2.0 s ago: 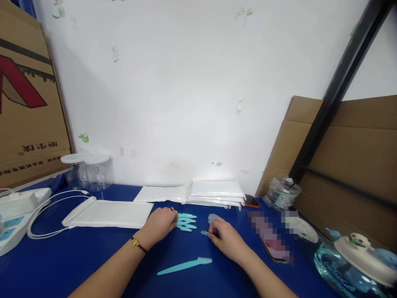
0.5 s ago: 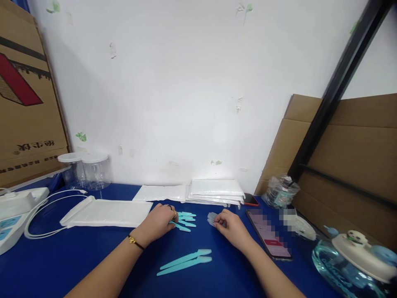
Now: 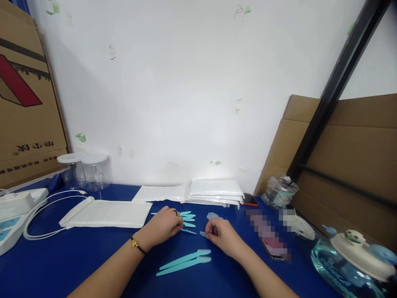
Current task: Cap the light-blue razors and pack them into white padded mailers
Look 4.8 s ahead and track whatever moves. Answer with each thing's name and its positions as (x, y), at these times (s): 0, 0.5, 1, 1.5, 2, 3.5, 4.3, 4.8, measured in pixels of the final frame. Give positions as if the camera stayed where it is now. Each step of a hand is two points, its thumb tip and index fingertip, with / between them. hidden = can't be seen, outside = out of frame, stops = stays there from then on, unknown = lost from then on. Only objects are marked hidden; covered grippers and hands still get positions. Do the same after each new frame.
light-blue razor: (180, 229) (185, 238) (184, 246) stops
light-blue razor: hidden hidden hidden (186, 222) (187, 223) (184, 236) stops
light-blue razor: hidden hidden hidden hidden hidden (179, 220) (185, 224) (187, 230)
clear razor cap: (203, 234) (199, 240) (201, 244) stops
clear razor cap: hidden hidden (217, 226) (213, 223) (210, 220) (202, 228) hidden hidden
left hand: (182, 225)/(179, 231) (188, 235)/(188, 241) (173, 220)/(172, 224) (183, 221)/(181, 227) (186, 222)/(183, 228) (179, 220)/(177, 224) (185, 220)/(182, 225) (190, 228)/(188, 235)
right hand: (209, 237)/(207, 236) (203, 243)/(200, 243) (225, 225)/(222, 225) (217, 228)/(212, 226) (213, 213)/(213, 217) (216, 222)/(216, 226) (204, 225)/(204, 229) (202, 231)/(202, 236)

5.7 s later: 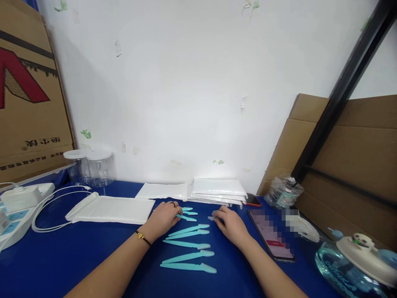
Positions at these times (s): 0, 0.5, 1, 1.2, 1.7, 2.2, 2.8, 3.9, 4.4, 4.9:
light-blue razor: (179, 216) (185, 219) (187, 223) (188, 226) (188, 226) (188, 226) hidden hidden hidden hidden
light-blue razor: hidden hidden hidden hidden hidden (181, 211) (186, 218) (186, 217) (189, 218) (186, 241)
clear razor cap: (212, 218) (206, 220) (202, 224) (203, 227) (203, 226) hidden hidden hidden hidden hidden
clear razor cap: hidden hidden hidden hidden hidden hidden (201, 241) (210, 212) (204, 217) (203, 241)
left hand: (179, 217)/(180, 217) (186, 216)/(182, 221) (189, 220)/(185, 225) (190, 223)/(189, 225) (180, 217)/(183, 215) (182, 209)/(186, 209) (191, 216)/(191, 219) (192, 212)/(188, 222) (193, 214)/(189, 224) (181, 214)/(188, 213)
right hand: (217, 218)/(213, 219) (212, 220)/(209, 223) (208, 225)/(205, 228) (211, 224)/(207, 226) (214, 222)/(210, 219) (215, 219)/(212, 221) (215, 218)/(212, 221) (212, 211)/(215, 209) (208, 215)/(208, 218) (221, 209)/(219, 209)

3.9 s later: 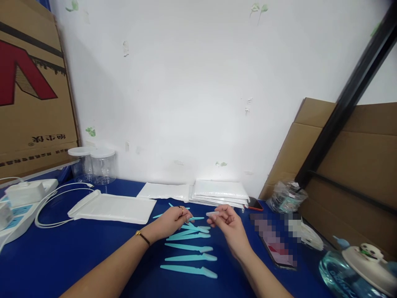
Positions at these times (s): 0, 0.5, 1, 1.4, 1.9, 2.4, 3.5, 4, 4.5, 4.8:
light-blue razor: (188, 219) (190, 220) (187, 243) (187, 243) (187, 243) (187, 243) (187, 243) (187, 243) (187, 243) hidden
light-blue razor: hidden hidden hidden (179, 221) (185, 213) (189, 216) (188, 235) (188, 235) hidden hidden
light-blue razor: hidden hidden hidden hidden hidden (165, 214) (179, 219) (183, 220) (187, 224) (188, 229)
clear razor cap: (212, 214) (206, 219) (204, 244) hidden hidden hidden hidden hidden hidden hidden
clear razor cap: hidden hidden (220, 213) (222, 222) (213, 220) (208, 218) (206, 229) hidden hidden hidden
left hand: (194, 214)/(190, 224) (195, 216)/(191, 226) (182, 216)/(190, 215) (182, 219)/(182, 220) (186, 211)/(185, 216) (188, 213)/(189, 218) (178, 218)/(179, 220) (184, 220)/(185, 221) (187, 222)/(188, 223) (194, 236)/(193, 222)
right hand: (215, 214)/(217, 211) (210, 218)/(210, 220) (223, 212)/(221, 212) (225, 222)/(224, 223) (215, 217)/(214, 219) (212, 217)/(209, 220) (218, 219)/(215, 222) (209, 220)/(205, 222) (205, 222)/(200, 224) (205, 225)/(199, 227)

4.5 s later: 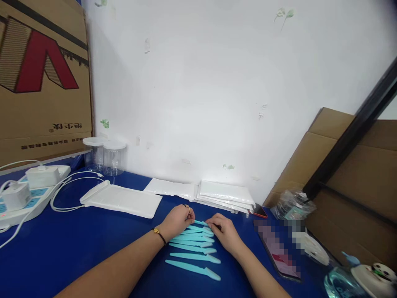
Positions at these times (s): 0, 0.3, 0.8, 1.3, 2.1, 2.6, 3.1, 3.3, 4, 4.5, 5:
white padded mailer: (123, 199) (123, 199) (123, 199) (123, 199) (125, 203) (190, 242) (175, 273) (180, 252) (215, 255) (210, 244) (207, 244)
bunch of light-blue razors: hidden (195, 243) (201, 254) (210, 244) (227, 227) (236, 225) (247, 223) (252, 222) (270, 185) (265, 186) (264, 181)
left hand: (192, 220)/(192, 221) (199, 235)/(198, 220) (198, 262)/(197, 248) unknown
right hand: (210, 222)/(204, 223) (210, 225)/(204, 226) (211, 262)/(200, 244) (222, 264)/(210, 216) (214, 222)/(213, 217) unknown

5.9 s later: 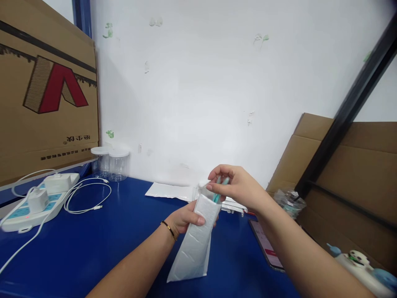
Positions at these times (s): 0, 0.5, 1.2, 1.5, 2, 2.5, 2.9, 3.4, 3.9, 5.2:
white padded mailer: (195, 238) (197, 235) (220, 179) (220, 191) stops
white padded mailer: (170, 191) (170, 191) (170, 191) (170, 191) (167, 188) (187, 201) (192, 205) (182, 195) (167, 184) (147, 206)
bunch of light-blue razors: hidden hidden hidden hidden hidden hidden hidden (208, 225) (198, 228) (202, 238)
left hand: (204, 224)/(218, 207) (204, 213)/(215, 206) (191, 194)/(192, 195) (173, 192)/(171, 193) (169, 189)/(169, 192) (185, 188)/(177, 184) (192, 192)/(182, 184) (184, 181)/(174, 175) (173, 174)/(164, 163) (195, 243)/(202, 223)
right hand: (207, 187)/(210, 182) (212, 196)/(206, 185) (241, 174)/(237, 179) (235, 184)/(235, 180) (183, 193)/(182, 194) (217, 225)/(210, 213) (205, 245)/(212, 207) (210, 230)/(204, 223) (205, 240)/(201, 220) (218, 236)/(216, 230)

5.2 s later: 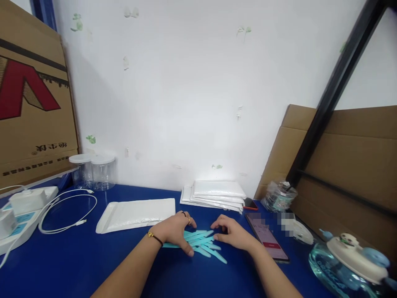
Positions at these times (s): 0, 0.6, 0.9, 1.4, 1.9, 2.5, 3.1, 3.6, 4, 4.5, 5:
light-blue razor: hidden (203, 231) (199, 226) (195, 216) (193, 213) (193, 213) (193, 213) (193, 213) hidden hidden hidden
light-blue razor: hidden hidden hidden hidden (195, 232) (187, 217) (190, 216) (190, 216) hidden hidden hidden
light-blue razor: hidden hidden hidden hidden hidden hidden hidden (193, 237) (188, 219) (194, 220) hidden
light-blue razor: hidden hidden hidden hidden hidden hidden hidden hidden hidden (195, 232) (187, 216)
left hand: (192, 249)/(198, 226) (195, 239)/(194, 237) (195, 230)/(193, 231) (192, 218)/(192, 220) (196, 230)/(194, 226) (190, 221)/(189, 218) (184, 216)/(184, 217) (194, 238)/(193, 237) (192, 225)/(189, 220) (194, 228)/(194, 233) (188, 221)/(188, 217)
right hand: (216, 237)/(213, 231) (218, 247)/(216, 241) (212, 242)/(213, 235) (214, 218)/(215, 225) (211, 235)/(212, 233) (220, 229)/(222, 227) (220, 227)/(220, 226) (210, 243)/(211, 242) (219, 234)/(220, 232) (218, 237)/(216, 240) (220, 231)/(220, 230)

